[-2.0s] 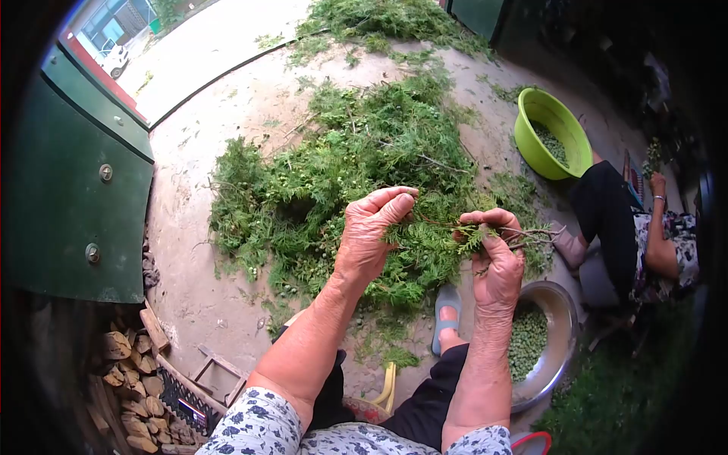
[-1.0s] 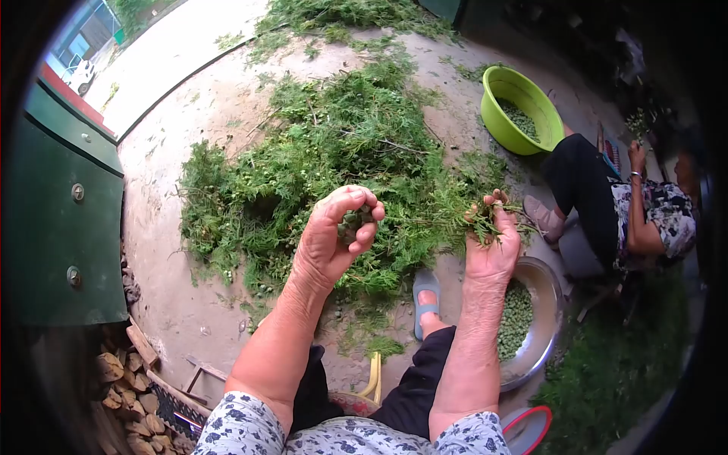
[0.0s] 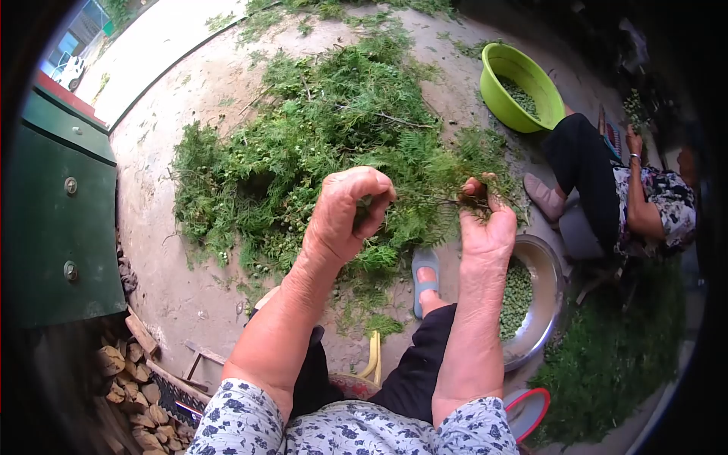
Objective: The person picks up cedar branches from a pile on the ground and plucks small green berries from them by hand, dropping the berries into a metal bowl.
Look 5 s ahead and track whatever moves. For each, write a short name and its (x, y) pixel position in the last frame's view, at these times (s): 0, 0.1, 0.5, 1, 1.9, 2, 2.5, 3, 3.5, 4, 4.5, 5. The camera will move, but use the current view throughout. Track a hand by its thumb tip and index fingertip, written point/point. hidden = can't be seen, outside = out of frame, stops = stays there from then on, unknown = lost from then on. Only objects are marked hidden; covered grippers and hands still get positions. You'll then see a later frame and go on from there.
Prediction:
cedar branch with a long brown stem: (455, 196) (467, 183) (467, 181) (439, 184) (367, 327) hidden hidden hidden hidden hidden hidden hidden
handful of green cedar berries: (364, 209) (338, 191) (322, 178) (290, 177) (227, 184) (220, 185) (224, 186) (330, 217) (477, 266) hidden hidden hidden
left hand: (381, 183)/(385, 192) (347, 164)/(360, 169) (321, 150)/(331, 149) (284, 148)/(294, 147) (210, 158)/(217, 157) (199, 162)/(209, 162) (203, 161)/(215, 160) (261, 169)/(326, 146) (277, 154)/(327, 154) (227, 146)/(258, 143) (185, 158)/(200, 153) unknown
right hand: (483, 187)/(484, 177) (488, 199)/(492, 182) (498, 190)/(498, 175) (485, 185)/(481, 175) (380, 333)/(390, 330) (382, 353)/(391, 350) (297, 99)/(289, 101) (377, 172)/(344, 165) (498, 249)/(480, 246) (540, 299)/(530, 300) (375, 215)/(375, 214) (413, 206)/(412, 198)

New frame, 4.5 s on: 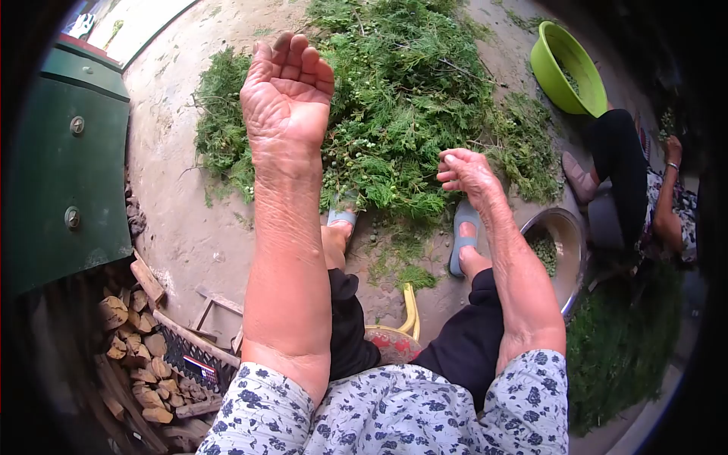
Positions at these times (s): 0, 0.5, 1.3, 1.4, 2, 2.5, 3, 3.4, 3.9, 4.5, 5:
small cedar sprig with berries: hidden hidden (485, 121) (486, 119) (496, 105) (522, 118) (520, 119) (527, 133) (520, 128) (515, 115) (513, 118)
right hand: (450, 156)/(446, 156) (470, 157)/(468, 149) (511, 137)/(505, 122) (507, 140)/(501, 121) (544, 130)/(544, 118) (532, 138)/(539, 124) (564, 135)/(559, 123) (526, 142)/(528, 129) (560, 134)/(549, 132) (526, 138)/(520, 134) (539, 133)/(528, 132)

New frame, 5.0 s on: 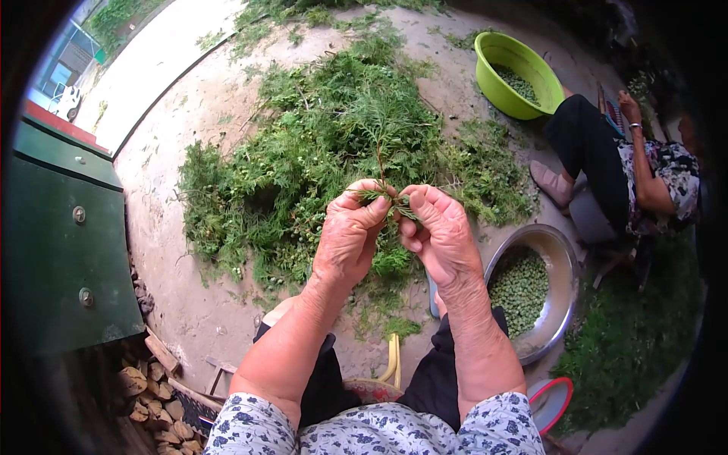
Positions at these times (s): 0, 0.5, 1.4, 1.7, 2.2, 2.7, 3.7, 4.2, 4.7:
small cedar sprig with berries: (387, 189) (411, 195) (392, 192) (389, 196) (403, 198) (407, 208) (407, 218) hidden hidden
small handful of green cedar berries: hidden hidden hidden (440, 211) hidden hidden (443, 222) (464, 219) (554, 257)
left hand: (387, 199)/(383, 186) (407, 214)/(406, 204) (399, 201)/(403, 200) (401, 207)/(405, 204) (406, 209)/(396, 224) (411, 214)/(394, 229) (415, 215)/(409, 229) (322, 158)/(315, 147) (357, 176)/(360, 171)
right hand: (416, 195)/(407, 196) (419, 194)/(415, 195) (412, 199)/(412, 196) (443, 184)/(439, 182) (414, 202)/(413, 186) (418, 203)/(416, 204) (441, 195)/(436, 197) (470, 200)/(468, 192) (562, 247)/(563, 245)

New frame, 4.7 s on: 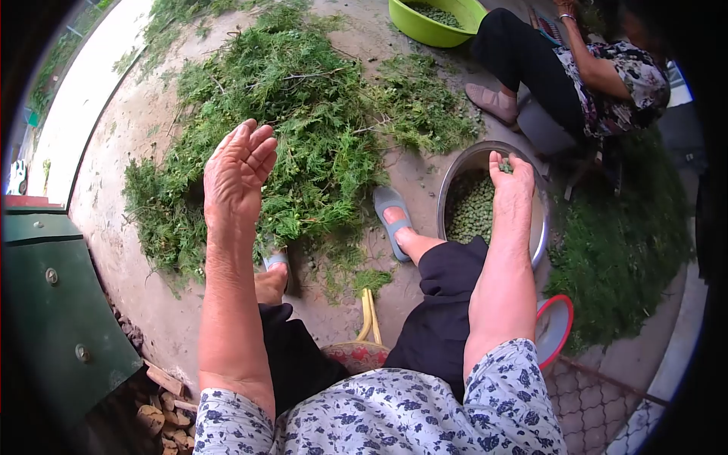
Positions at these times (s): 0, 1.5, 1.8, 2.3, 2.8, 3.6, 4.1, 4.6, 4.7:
bushy cedar branch: hidden (355, 178) (378, 153) (316, 104) (282, 131) (292, 133) (289, 139) (295, 145) (296, 147)
left hand: (244, 128)/(251, 124) (234, 127)/(244, 123) (231, 129)/(240, 124) (254, 131)/(265, 133) (264, 142)/(269, 132) (280, 142)/(289, 138) (283, 139)/(285, 137) (299, 151)/(293, 141) (297, 150)/(292, 145)
right hand: (510, 153)/(513, 151) (359, 178)/(362, 174) (378, 168)/(377, 159) (363, 107)/(350, 100) (300, 157)/(295, 145) (304, 150)/(305, 138) (347, 120)/(353, 101) (305, 141)/(309, 132) (316, 129)/(317, 128)

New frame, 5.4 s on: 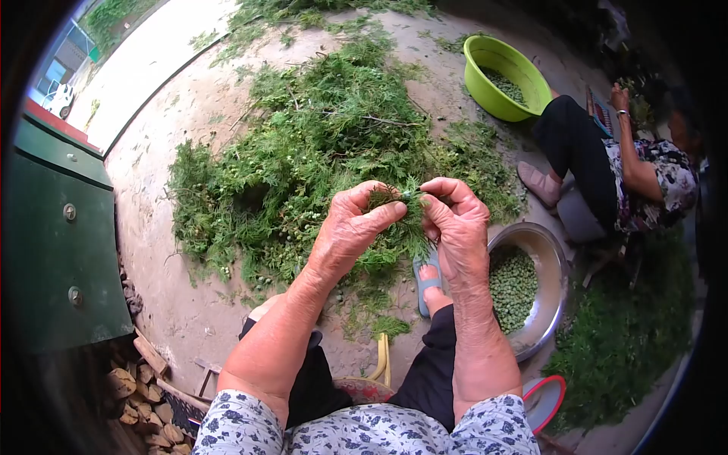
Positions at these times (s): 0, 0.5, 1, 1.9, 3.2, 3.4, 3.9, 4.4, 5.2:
bushy cedar branch: (404, 209) (404, 215) (399, 218) (379, 208) (366, 212) (365, 213) (385, 219) (336, 214) (343, 222)
left hand: (403, 210)/(400, 202) (401, 216)/(400, 209) (394, 218)/(394, 209) (356, 184)/(354, 175) (345, 178)/(356, 177) (346, 179)/(355, 177) (391, 205)/(389, 200) (340, 182)/(350, 184) (336, 186)/(357, 196)
right hand: (423, 196)/(425, 189) (465, 183)/(463, 180) (409, 212)/(407, 200) (426, 203)/(422, 181) (427, 201)/(422, 194) (398, 217)/(392, 205) (407, 210)/(407, 204) (536, 245)/(537, 241) (407, 232)/(393, 242)

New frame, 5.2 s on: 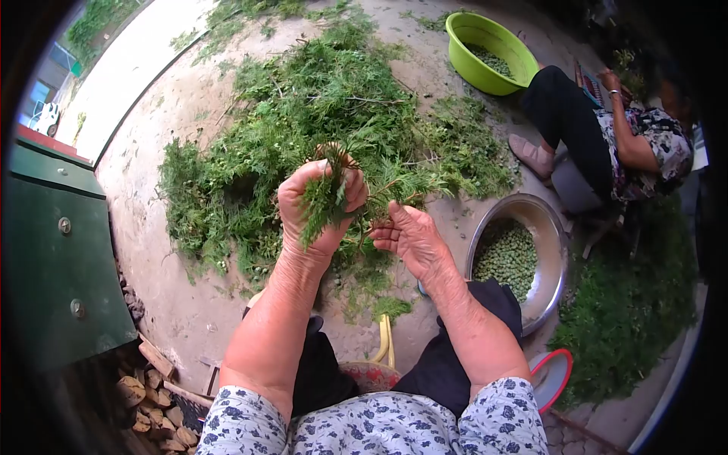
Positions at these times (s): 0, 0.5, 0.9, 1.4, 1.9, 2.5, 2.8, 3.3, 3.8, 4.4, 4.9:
cedar sprig with a berry cluster: (407, 188) (413, 173) (376, 172) (371, 165) (378, 170) (384, 184) (388, 179) (393, 181) (392, 184) stops
left hand: (316, 158)/(339, 166) (380, 195)/(386, 195) (404, 194)/(401, 184) (384, 179)/(384, 177) (379, 175)/(378, 174) (390, 181)/(391, 181) (393, 180)/(393, 181) (398, 183)/(399, 182) (393, 181)/(391, 190) (399, 187)/(398, 190) (398, 181)/(396, 187)
right hand: (397, 204)/(384, 216) (414, 181)/(411, 189) (391, 194)/(389, 206) (409, 182)/(417, 176) (393, 193)/(398, 179) (400, 181)/(401, 171) (435, 164)/(429, 161) (407, 181)/(402, 169) (434, 168)/(429, 158) (407, 179)/(405, 174) (445, 160)/(442, 159)

